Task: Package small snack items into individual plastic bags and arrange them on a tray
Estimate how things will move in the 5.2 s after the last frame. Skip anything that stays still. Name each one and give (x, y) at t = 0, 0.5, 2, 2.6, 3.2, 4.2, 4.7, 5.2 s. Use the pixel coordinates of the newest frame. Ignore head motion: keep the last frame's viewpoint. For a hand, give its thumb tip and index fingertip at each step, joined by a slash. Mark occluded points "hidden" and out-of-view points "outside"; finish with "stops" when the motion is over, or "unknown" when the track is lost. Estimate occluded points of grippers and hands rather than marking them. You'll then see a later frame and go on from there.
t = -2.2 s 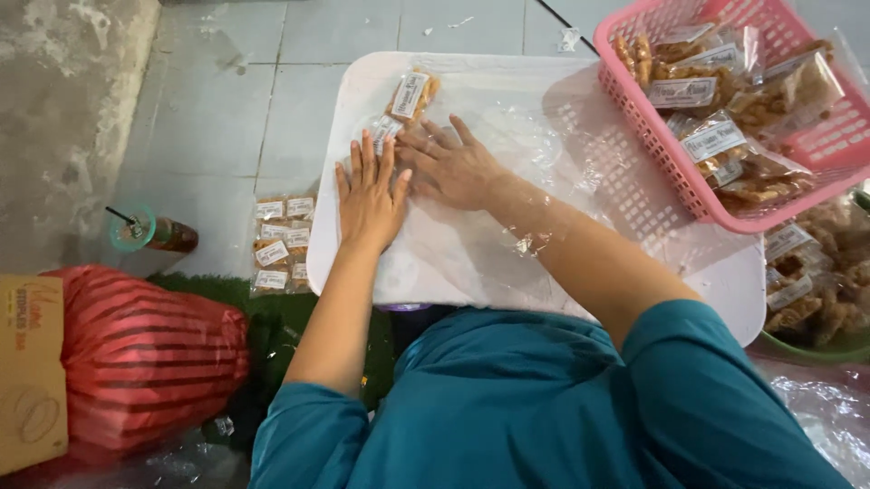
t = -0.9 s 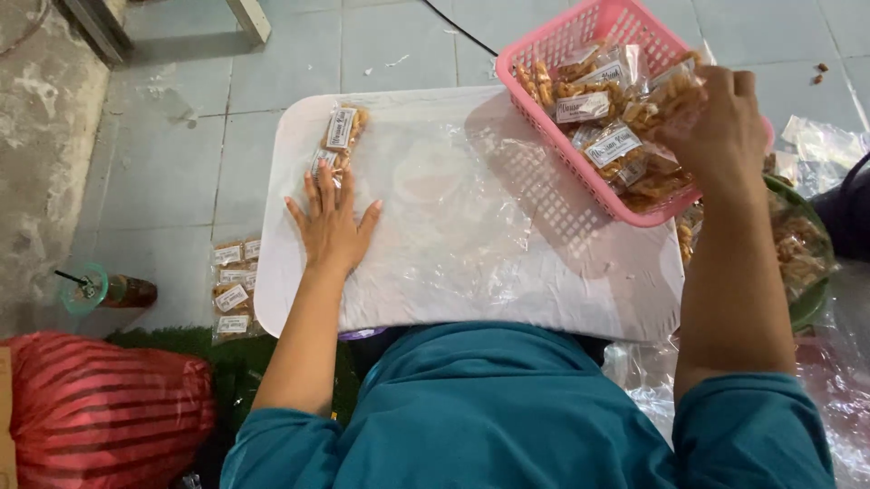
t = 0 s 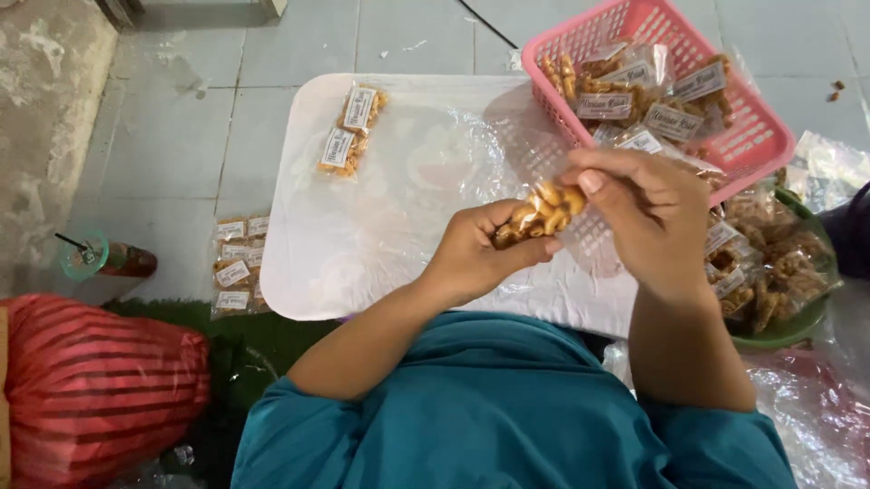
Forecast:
large clear plastic bag: (428, 190) (428, 190) (428, 190) (428, 190) (428, 190) (417, 187) (408, 189) (404, 186)
labeled snack packet: (541, 213) (514, 218) (516, 209) (524, 216) (592, 209) (518, 204) (463, 209) (410, 214)
left hand: (548, 252)/(552, 228) (536, 252)/(523, 236) (463, 189)/(488, 204) (512, 239)/(505, 211) (522, 237)/(499, 200) (492, 223)/(495, 183) (483, 219)/(485, 180) (484, 223)/(486, 180)
right hand: (585, 180)/(580, 153) (527, 194)/(526, 171) (520, 233)/(524, 212) (553, 204)/(547, 191) (598, 214)/(638, 186) (526, 204)/(541, 194) (472, 217)/(469, 196) (459, 226)/(437, 203)

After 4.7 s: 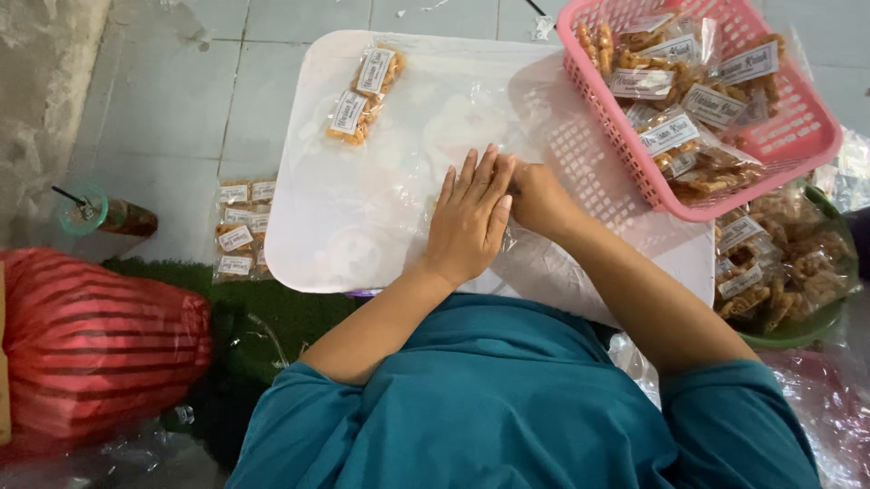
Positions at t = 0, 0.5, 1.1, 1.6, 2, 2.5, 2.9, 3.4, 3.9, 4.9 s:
large clear plastic bag: (432, 163) (427, 159) (428, 167) (446, 171) (447, 175) (445, 177) (435, 177) (425, 183) (425, 184) (445, 167)
labeled snack packet: (378, 71) (378, 71) (378, 71) (414, 70) (417, 72) (420, 74) (420, 72) (413, 75) (414, 76) (411, 58)
labeled snack packet: (351, 115) (351, 115) (351, 115) (376, 106) (383, 103) (384, 106) (379, 102) (373, 104) (373, 101) (377, 85)
labeled snack packet: (485, 187) (425, 189) (369, 181) (376, 164) (369, 175) (362, 164) (356, 155) (348, 153) (334, 136) (334, 135)
left hand: (509, 199)/(514, 158) (509, 204)/(516, 158) (507, 219)/(524, 181) (478, 209)/(495, 179) (375, 133)/(378, 104) (386, 132)/(387, 110) (445, 301)/(459, 214) (452, 285)/(470, 269) (459, 292)/(478, 271) (408, 152)/(383, 99)
right hand: (494, 197)/(493, 174) (479, 206)/(458, 179) (424, 202)/(388, 189) (416, 190)/(401, 175) (413, 210)/(385, 176) (404, 201)/(385, 174) (396, 198)/(373, 156) (397, 191)/(368, 163) (378, 179)/(348, 150) (566, 261)/(551, 217)

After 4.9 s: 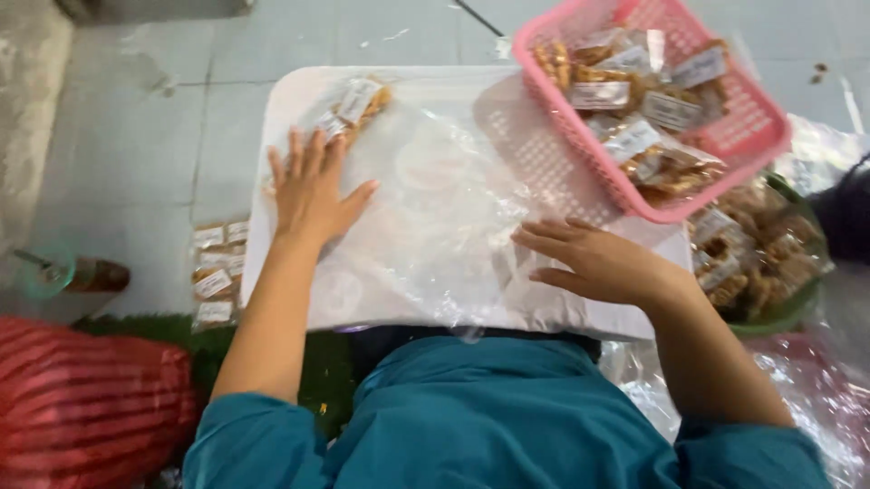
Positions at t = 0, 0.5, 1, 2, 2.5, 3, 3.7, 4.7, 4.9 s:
labeled snack packet: (631, 140) (631, 140) (650, 143) (538, 169) (508, 199) (505, 226) (498, 246) (473, 253) (479, 254)
left hand: (372, 189)/(342, 139) (413, 180)/(383, 136) (417, 181)/(391, 139) (523, 201)/(494, 149) (494, 210)/(474, 193) (498, 248)/(488, 201) (508, 247)/(498, 229) (491, 240)/(467, 225) (490, 237)/(474, 227)
right hand: (536, 280)/(517, 238) (673, 152)/(676, 140) (654, 165)/(671, 105) (562, 174)/(578, 126) (543, 208)/(557, 144) (537, 198)/(550, 129) (507, 216)/(515, 164) (484, 286)/(489, 225) (494, 278)/(504, 222)

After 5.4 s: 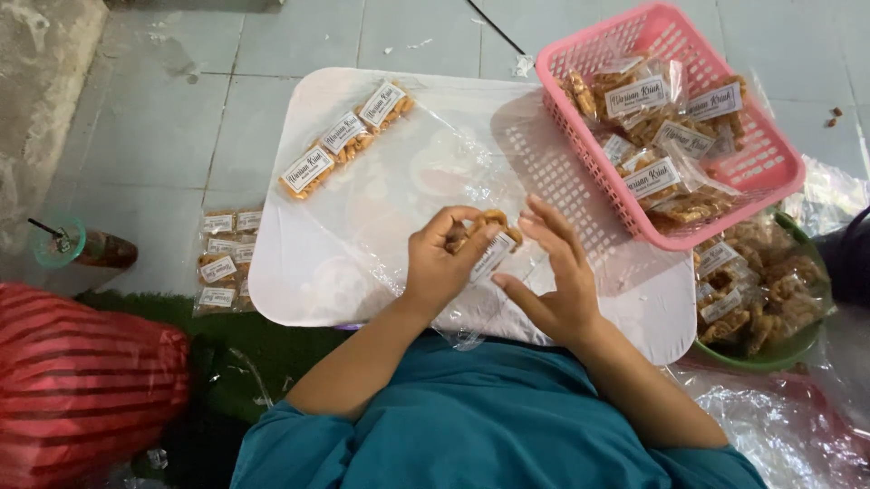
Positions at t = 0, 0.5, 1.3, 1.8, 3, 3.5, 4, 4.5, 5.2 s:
labeled snack packet: (489, 244) (477, 244) (585, 229) (610, 236) (512, 222) (445, 177) (421, 146) (415, 133) (420, 118)
left hand: (495, 230)/(485, 221) (485, 220)/(478, 210) (508, 240)/(499, 205) (496, 248)/(504, 216) (495, 232)/(505, 206) (498, 228)/(510, 201) (499, 229)/(510, 198) (504, 231)/(521, 198) (422, 151)/(409, 121)
right hand: (489, 274)/(520, 220) (502, 265)/(470, 256) (584, 236)/(595, 221) (605, 241)/(620, 233) (514, 260)/(505, 239) (463, 235)/(460, 210) (422, 204)/(416, 159) (416, 195)/(410, 152) (406, 185)/(406, 135)

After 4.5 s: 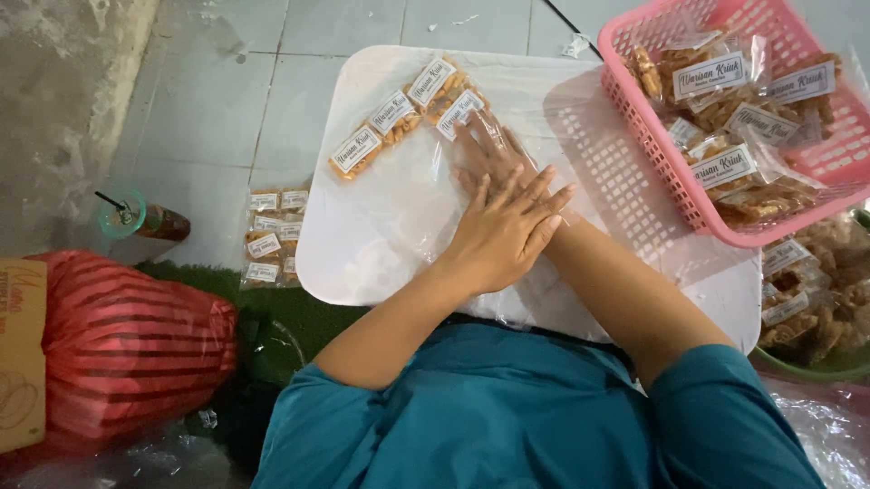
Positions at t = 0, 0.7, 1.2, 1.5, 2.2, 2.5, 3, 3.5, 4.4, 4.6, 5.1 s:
labeled snack packet: (461, 114) (469, 98) (467, 99) stops
labeled snack packet: (760, 125) (760, 125) (760, 125) (760, 125) (760, 125) (758, 126) (816, 95) (657, 194) (557, 217) (555, 211) (561, 235)
left hand: (556, 221)/(576, 186) (468, 134)/(455, 102) (476, 150)/(454, 107) (477, 154)/(452, 106) (523, 190)/(506, 135) (521, 191)/(503, 136) (526, 197)/(506, 137) (627, 229)/(637, 144) (561, 224)/(559, 175) (550, 217)/(557, 179) (545, 209)/(563, 206)
right hand: (458, 179)/(454, 134) (449, 169)/(452, 117) (462, 175)/(468, 133) (542, 250)/(531, 204) (825, 133)/(809, 102) (759, 150)/(776, 124) (816, 124)/(842, 102) (680, 223)/(690, 137) (577, 213)/(635, 132) (601, 196)/(639, 132) (586, 211)/(607, 152)

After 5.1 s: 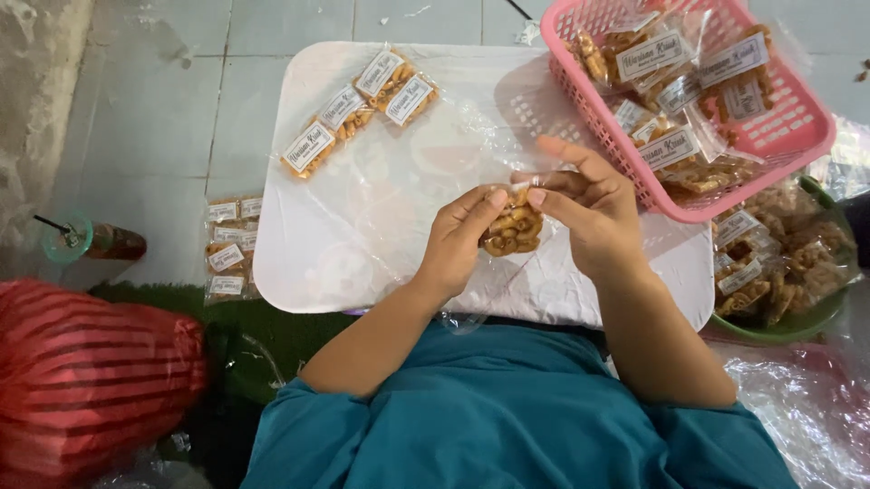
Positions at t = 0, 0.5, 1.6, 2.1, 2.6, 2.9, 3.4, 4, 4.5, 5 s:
labeled snack packet: (510, 221) (511, 231) (499, 230) (484, 228) (516, 194) (520, 194) (510, 213) (516, 251) (557, 222) (523, 255)
left hand: (494, 198)/(512, 193) (495, 193)/(518, 208) (491, 200)/(504, 202) (469, 195)/(480, 198) (469, 188)/(484, 174) (515, 216)/(503, 181) (504, 215)/(499, 169) (503, 231)/(499, 186) (497, 255)/(498, 211) (485, 239)/(496, 213)
right hand: (531, 196)/(547, 137) (526, 194)/(502, 179) (503, 204)/(491, 188) (487, 244)/(480, 193) (538, 208)/(538, 203) (552, 191)/(537, 179) (550, 229)/(529, 212) (527, 259)/(523, 258) (569, 229)/(561, 241) (539, 263)/(533, 266)

